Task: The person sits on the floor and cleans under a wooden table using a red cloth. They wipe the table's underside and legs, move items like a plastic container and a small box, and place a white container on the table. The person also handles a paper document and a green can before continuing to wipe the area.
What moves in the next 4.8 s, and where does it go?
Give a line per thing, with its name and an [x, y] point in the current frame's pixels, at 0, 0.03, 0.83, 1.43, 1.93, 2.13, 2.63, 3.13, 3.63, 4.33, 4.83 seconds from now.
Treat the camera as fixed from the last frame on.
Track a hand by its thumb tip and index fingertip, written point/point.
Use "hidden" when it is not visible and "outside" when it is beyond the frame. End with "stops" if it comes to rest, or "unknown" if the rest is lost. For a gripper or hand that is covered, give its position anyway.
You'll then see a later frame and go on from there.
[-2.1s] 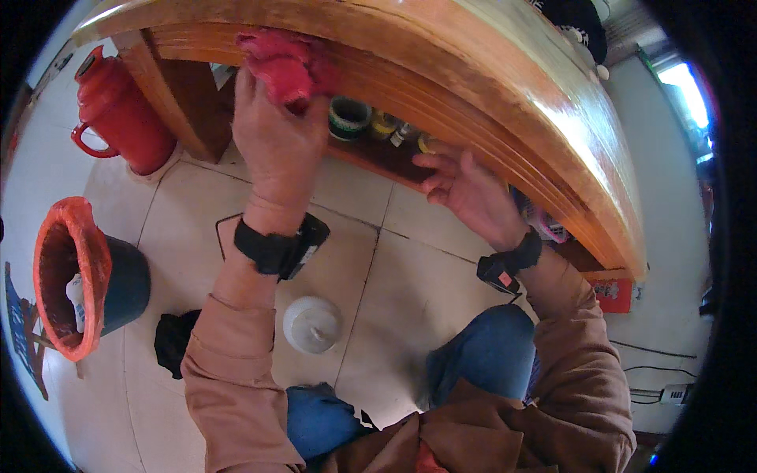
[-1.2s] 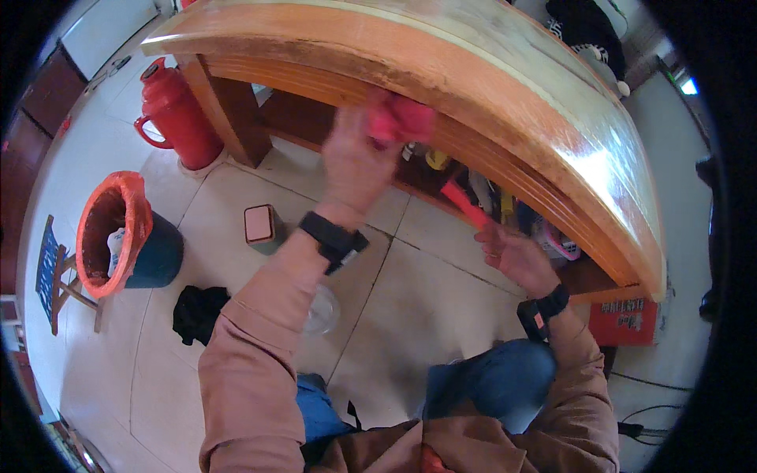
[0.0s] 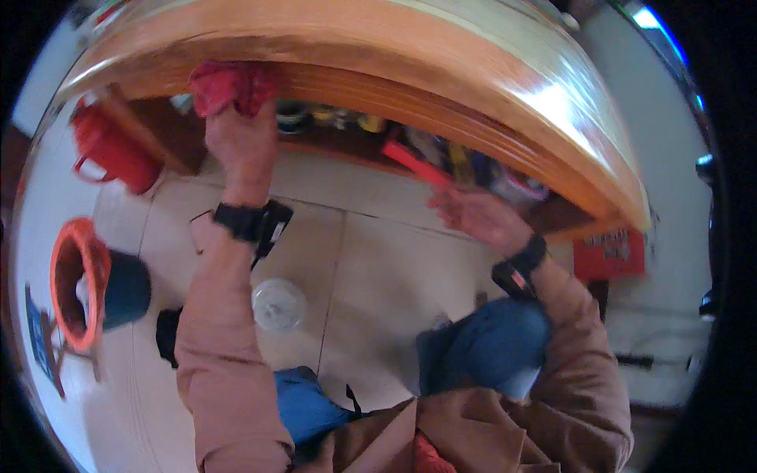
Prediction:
red cloth: [237, 88] [255, 91] [465, 146] [548, 179] [604, 214] [604, 223] [601, 217] [535, 236] [558, 235] [559, 210] [550, 203]
left hand: [268, 92]/[249, 80] [289, 98]/[270, 83] [460, 174]/[467, 142] [449, 199]/[459, 167] [429, 190]/[438, 163] [423, 196]/[427, 169] [423, 202]/[435, 173] [416, 205]/[428, 179] [422, 208]/[433, 184] [426, 212]/[435, 192] [428, 221]/[439, 202]
right hand: [453, 192]/[435, 190] [451, 191]/[433, 189] [470, 163]/[488, 124] [559, 188]/[567, 176] [614, 219]/[616, 215] [611, 227]/[613, 222] [593, 216]/[596, 213] [532, 229]/[533, 223] [564, 230]/[565, 224] [566, 224]/[566, 203] [557, 213]/[555, 196]

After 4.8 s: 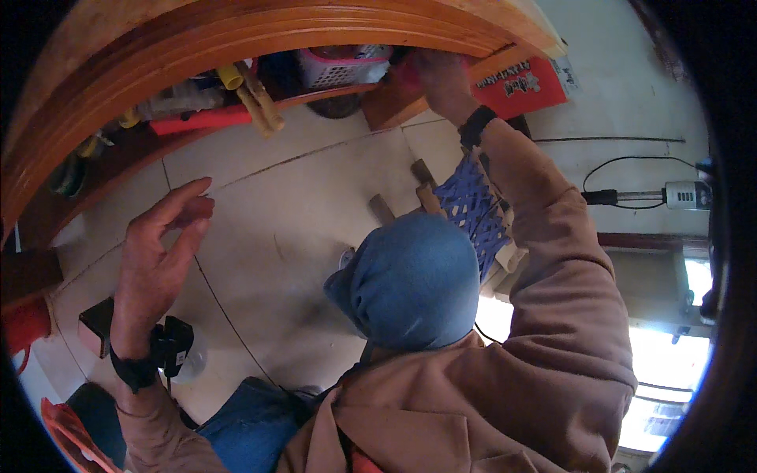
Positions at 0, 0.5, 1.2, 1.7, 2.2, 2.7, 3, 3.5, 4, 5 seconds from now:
red cloth: [413, 71] [384, 124] [373, 152] [383, 133] [425, 111] [502, 74] [486, 100] [422, 157] [276, 242] [277, 221]
green rectangular tin with pink lid: [97, 325] [97, 325] [97, 325] [97, 325] [97, 325] [97, 325] [97, 325] [97, 325] [105, 318] [17, 212]
left hand: [201, 223]/[206, 182] [202, 231]/[204, 194] [212, 234]/[215, 199] [215, 242]/[217, 205] [218, 243]/[223, 203] [216, 238]/[222, 198] [214, 206]/[219, 171] [76, 310]/[69, 291] [120, 318]/[83, 311] [32, 213]/[5, 211]
right hand: [428, 78]/[417, 60] [370, 122]/[374, 121] [387, 152]/[379, 143] [389, 139]/[386, 133] [436, 121]/[432, 110] [514, 75]/[512, 60] [482, 90]/[475, 77] [438, 149]/[415, 134] [289, 229]/[274, 232] [288, 215]/[274, 211]

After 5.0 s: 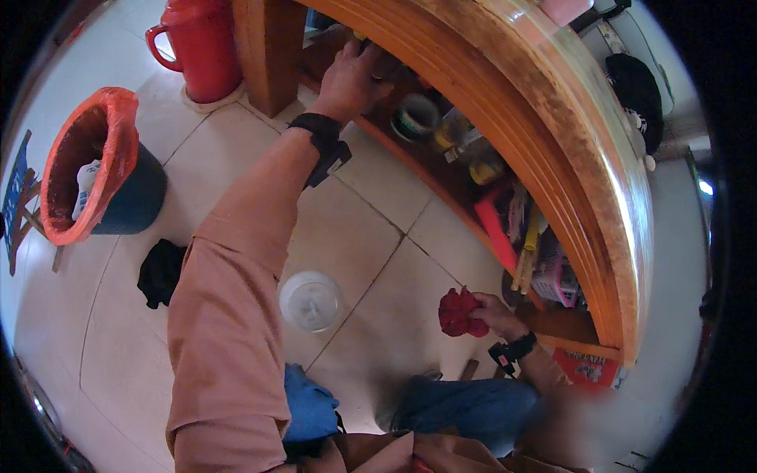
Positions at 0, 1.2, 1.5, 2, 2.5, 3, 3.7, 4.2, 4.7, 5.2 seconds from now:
red cloth: [461, 312] [459, 301] [458, 302] [457, 301] [454, 303] [401, 283] [372, 281] stops
green rectangular tin with pink lid: [378, 59] [392, 86] stops
white round lidded container: [311, 300] [317, 300] [317, 299] [319, 290] [310, 276] [301, 257] [303, 213] [341, 93] [351, 63] [357, 59]
left hand: [387, 84]/[384, 42] [319, 343]/[293, 276] [317, 332]/[295, 270] [322, 324]/[298, 266] [320, 310]/[282, 251] [311, 292]/[271, 232] [311, 252]/[274, 185] [348, 127]/[317, 59] [358, 90]/[331, 32] [358, 77]/[342, 28]
right hand: [468, 315]/[460, 304] [472, 297]/[460, 281] [466, 300]/[456, 285] [465, 301]/[455, 290] [462, 302]/[453, 291] [404, 283]/[397, 273] [323, 231]/[327, 188] [362, 103]/[369, 82] [367, 74]/[378, 54] [367, 80]/[385, 60]

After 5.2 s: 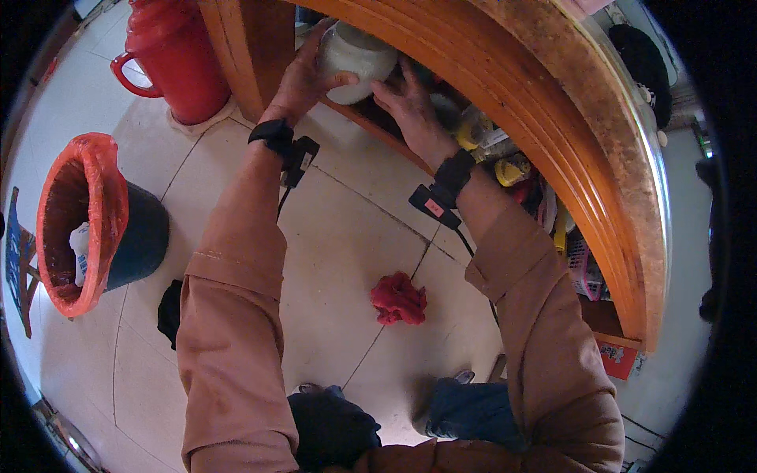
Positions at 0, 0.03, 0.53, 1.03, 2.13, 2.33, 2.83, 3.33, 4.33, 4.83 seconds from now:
red cloth: [399, 299] [399, 299] [399, 299] [385, 301] [454, 379] [502, 374] [642, 415] hidden hidden hidden
left hand: [359, 80]/[333, 23] [359, 80]/[334, 24] [332, 67]/[317, 38] [360, 353]/[382, 308] outside outside outside unknown
right hand: [372, 84]/[388, 56] [372, 86]/[386, 59] [389, 243]/[384, 224] [387, 309]/[382, 298] [461, 368]/[447, 350] [517, 360]/[502, 340] [665, 378]/[655, 352] unknown

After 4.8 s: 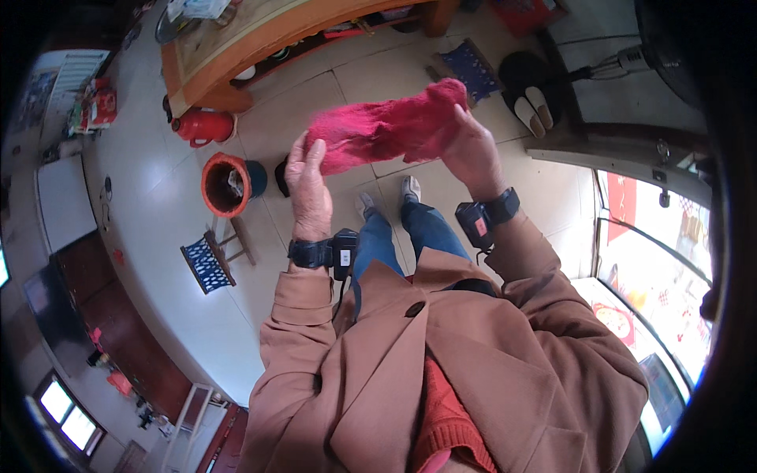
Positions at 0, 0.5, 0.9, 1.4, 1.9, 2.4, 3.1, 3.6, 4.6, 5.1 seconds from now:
red cloth: [384, 130] [284, 184] [215, 237] [208, 249] [187, 228] [175, 217] [163, 188] [120, 178] [105, 133] [102, 126]
left hand: [321, 142]/[313, 127] [250, 200]/[278, 180] [193, 251]/[205, 226] [198, 264]/[205, 254] [118, 308]/[119, 297] [54, 345]/[53, 324] [33, 294]/[33, 271] [34, 246]/[38, 225] [99, 136]/[110, 122] [103, 126]/[109, 119]
right hand: [458, 108]/[434, 97] [309, 255]/[283, 237] [230, 243]/[232, 214] [205, 228]/[207, 228] [178, 212]/[180, 216] [169, 204]/[174, 206] [161, 177]/[162, 180] [118, 181]/[123, 180] [104, 124]/[110, 125] [96, 123]/[106, 119]

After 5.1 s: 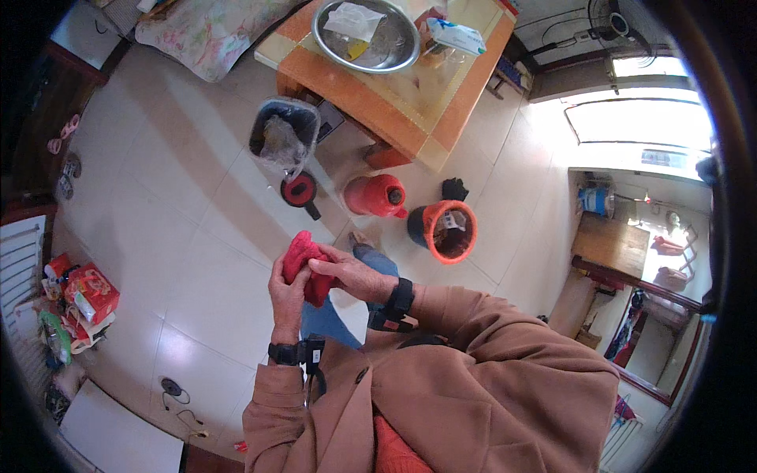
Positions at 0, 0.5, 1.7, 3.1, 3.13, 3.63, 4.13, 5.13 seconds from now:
red cloth: [307, 266] [324, 238] [323, 247] [320, 240] [320, 240] [323, 239] [330, 222] [341, 209]
gray trash bin with clear plastic liner: [284, 136] [284, 136] [285, 133] [284, 133] [283, 133] [283, 136] [203, 149] [190, 148]
left hand: [309, 265]/[297, 249] [304, 224]/[306, 223] [287, 159]/[289, 163] [267, 154]/[253, 157] [267, 156]/[250, 158] [257, 162]/[256, 161] [198, 196]/[194, 194] [285, 137]/[283, 136]
right hand: [314, 261]/[303, 249] [331, 238]/[319, 218] [328, 244]/[325, 240] [325, 236]/[322, 234] [325, 235]/[322, 233] [328, 237]/[325, 233] [334, 219]/[332, 216] [346, 208]/[344, 203]

